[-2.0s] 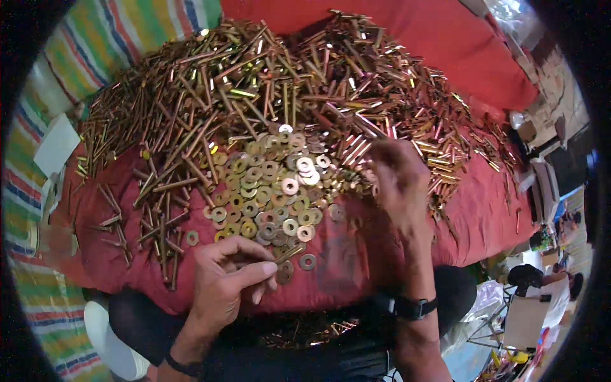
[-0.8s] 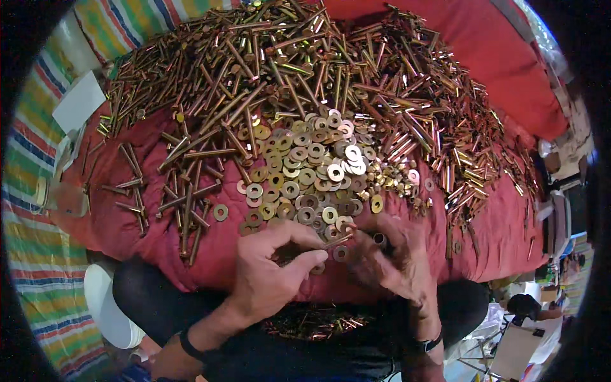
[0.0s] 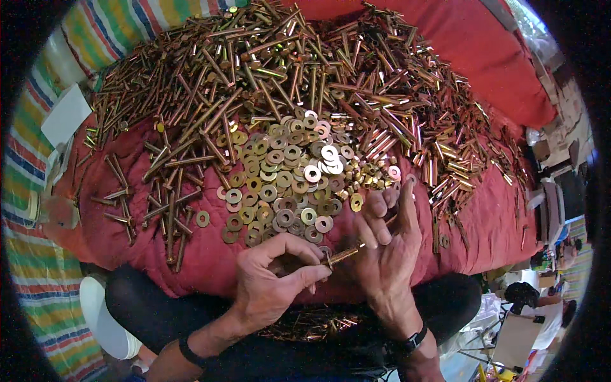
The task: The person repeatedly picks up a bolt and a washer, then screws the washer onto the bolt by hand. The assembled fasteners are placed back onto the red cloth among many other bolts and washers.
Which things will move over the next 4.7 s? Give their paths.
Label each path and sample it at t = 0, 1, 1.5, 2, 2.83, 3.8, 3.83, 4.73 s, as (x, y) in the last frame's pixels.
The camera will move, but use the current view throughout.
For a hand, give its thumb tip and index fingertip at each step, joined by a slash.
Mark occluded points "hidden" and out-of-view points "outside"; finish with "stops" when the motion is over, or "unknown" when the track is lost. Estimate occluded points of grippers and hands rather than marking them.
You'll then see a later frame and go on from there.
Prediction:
long brass bolt: (338, 257) (306, 245) (300, 266) (276, 303) (313, 254) (320, 261) (320, 262) (311, 251)
flat brass washer: (328, 261) (298, 250) (292, 268) hidden hidden hidden hidden hidden
copper-coloured metal sleeve: (390, 216) (362, 191) (333, 260) (337, 256) (343, 250) (349, 253) (347, 253) (297, 251)
left hand: (327, 270)/(318, 264) (293, 255)/(285, 248) (289, 265)/(283, 257) (278, 234)/(311, 251) (316, 233)/(324, 250) (305, 265)/(310, 266) (304, 263)/(311, 264) (301, 254)/(310, 242)
right hand: (417, 184)/(395, 199) (384, 192)/(352, 199) (334, 274)/(319, 244) (303, 301)/(293, 286) (351, 262)/(347, 229) (357, 260)/(357, 238) (356, 260)/(355, 239) (391, 207)/(400, 192)

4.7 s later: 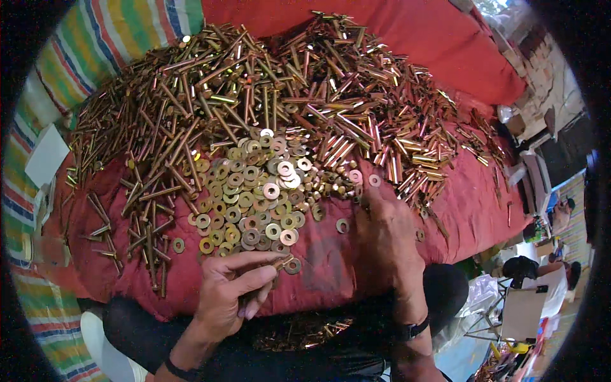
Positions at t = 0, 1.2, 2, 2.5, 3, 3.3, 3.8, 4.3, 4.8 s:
long brass bolt: (280, 264) (275, 273) (277, 276) (276, 273) (279, 273) (283, 275) (284, 276) (282, 283) hidden
copper-coloured metal sleeve: (267, 265) hidden (256, 286) (245, 282) (246, 281) (248, 282) hidden hidden hidden
small brass cone nut: hidden (295, 265) (304, 263) (300, 263) (300, 264) (303, 266) (298, 271) (294, 279) hidden
left hand: (270, 268)/(279, 255) (263, 275)/(270, 280) (283, 282)/(274, 273) (274, 279)/(275, 274) (276, 279)/(278, 273) (277, 280)/(279, 276) (275, 282)/(279, 281) (276, 293)/(278, 289) (284, 303)/(280, 284)
right hand: (359, 210)/(365, 194) (300, 275)/(292, 255) (312, 250)/(319, 261) (300, 276)/(303, 252) (301, 281)/(303, 246) (303, 279)/(302, 255) (295, 284)/(298, 255) (291, 287)/(294, 265) (440, 212)/(453, 187)

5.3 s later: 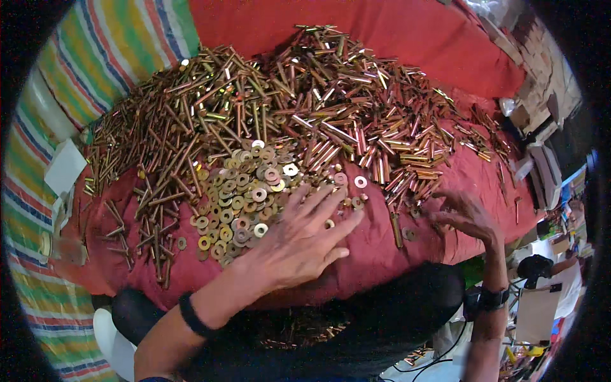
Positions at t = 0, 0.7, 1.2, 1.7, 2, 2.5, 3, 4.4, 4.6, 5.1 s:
bunch of copper-coloured sleeves: (405, 170) (399, 160) (386, 166) (386, 169) (373, 187) (360, 188) stops
long yellowish bolt: hidden hidden hidden hidden hidden hidden hidden (383, 168) (425, 165) (299, 153)
left hand: (341, 251)/(357, 215) (330, 216)/(337, 208) (320, 233)/(333, 217) (353, 247)/(371, 233) (348, 239)/(360, 228) (341, 241)/(350, 230) (359, 265)/(368, 245) (324, 282)/(336, 266) (308, 290)/(317, 273) (289, 300)/(294, 282)
right hand: (435, 220)/(437, 191) (418, 220)/(421, 187) (404, 183)/(404, 158) (413, 159)/(427, 142) (376, 175)/(382, 154) (405, 170)/(413, 142) (407, 217)/(422, 181) (398, 188)/(396, 170) (412, 173)/(405, 166) (303, 177)/(299, 170)

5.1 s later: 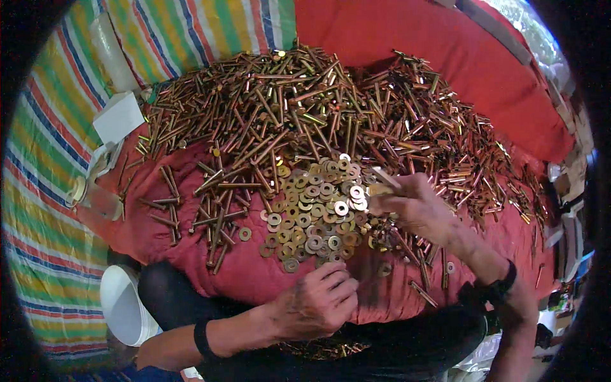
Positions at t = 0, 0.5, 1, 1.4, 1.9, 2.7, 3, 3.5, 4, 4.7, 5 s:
long yellowish bolt: (386, 179) (382, 139) hidden hidden hidden hidden hidden hidden hidden hidden hidden
long brass bolt: hidden hidden hidden hidden hidden hidden hidden hidden (283, 238) (317, 247) (317, 258)
copper-coloured metal sleeve: hidden hidden hidden hidden hidden (457, 182) (413, 215) (404, 243) (410, 245) (404, 260) (402, 270)
left hand: (337, 313)/(349, 297) (319, 304)/(329, 284) (328, 318)/(339, 305) (284, 277)/(289, 270) (265, 277)/(268, 269) (212, 264)/(227, 252) (216, 256)/(225, 248) (248, 234)/(267, 222) (288, 224)/(292, 225) (331, 256)/(323, 244) (308, 264)/(305, 257)
right hand: (385, 203)/(379, 194) (359, 156)/(364, 150) (418, 320)/(411, 301) (439, 258)/(440, 240) (408, 253)/(392, 225) (448, 192)/(445, 209) (419, 218)/(406, 241) (395, 240)/(384, 243) (431, 217)/(406, 220) (399, 254)/(399, 256) (392, 273)/(396, 257)

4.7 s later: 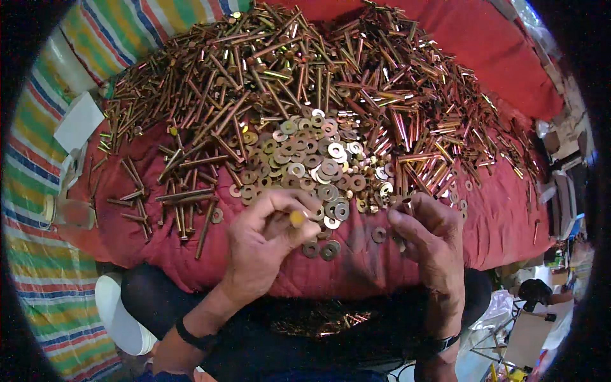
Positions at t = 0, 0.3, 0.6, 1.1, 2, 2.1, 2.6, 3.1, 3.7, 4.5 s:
long brass bolt: (297, 221) (300, 233) (311, 243) (337, 248) (343, 250) (343, 250) (330, 253) (333, 261) (336, 270) (322, 256)
flat brass washer: (379, 234) (383, 238) (378, 236) (368, 233) (366, 238) (366, 239) (347, 250) hidden hidden hidden
copper-coloured metal sleeve: (401, 224) (398, 233) (391, 232) (383, 233) (387, 232) (385, 233) (367, 248) (342, 257) (312, 267) hidden
left hand: (316, 230)/(304, 216) (291, 241)/(286, 233) (302, 246)/(297, 241) (320, 263)/(319, 257) (298, 295)/(320, 274) (303, 293)/(317, 277) (312, 257)/(305, 254) (330, 260)/(335, 262) (337, 271)/(345, 263) (322, 257)/(325, 262)
right hand: (394, 218)/(394, 220) (387, 238)/(389, 220) (382, 237)/(385, 225) (372, 236)/(377, 239) (371, 244)/(377, 243) (370, 249)/(376, 245) (383, 259)/(377, 234) (346, 303)/(330, 276) (372, 213)/(379, 209) (361, 246)/(358, 226)

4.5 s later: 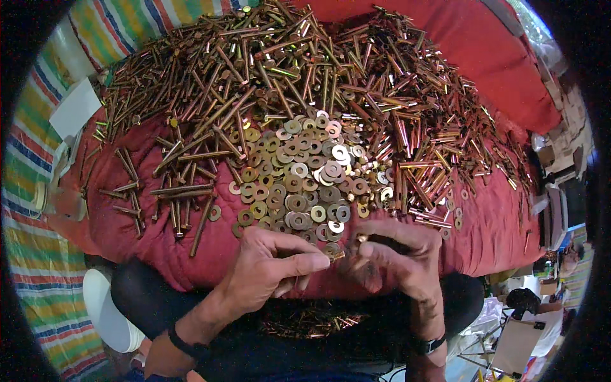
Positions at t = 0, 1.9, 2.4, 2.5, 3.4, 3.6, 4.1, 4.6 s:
long brass bolt: (323, 258) (331, 272) (337, 270) hidden hidden hidden hidden hidden
small brass cone nut: (362, 239) (355, 268) (352, 266) hidden hidden hidden hidden hidden
long brass bolt: hidden hidden hidden hidden hidden (210, 162) (231, 199) (286, 234)
copper-coloured metal sleeve: hidden (419, 164) (419, 164) (419, 164) (409, 160) (410, 158) (389, 199) (353, 256)
left hand: (323, 259)/(325, 264) (332, 275)/(332, 271) (330, 274)/(331, 272) (333, 290)/(333, 287) (195, 184)/(200, 168) (203, 172)/(204, 157) (244, 201)/(236, 193) (301, 228)/(291, 224)
right hand: (362, 249)/(358, 230) (352, 280)/(361, 256) (345, 277)/(355, 262) (351, 273)/(359, 265) (402, 182)/(410, 158) (406, 174)/(413, 162) (378, 232)/(376, 216) (341, 252)/(341, 236)

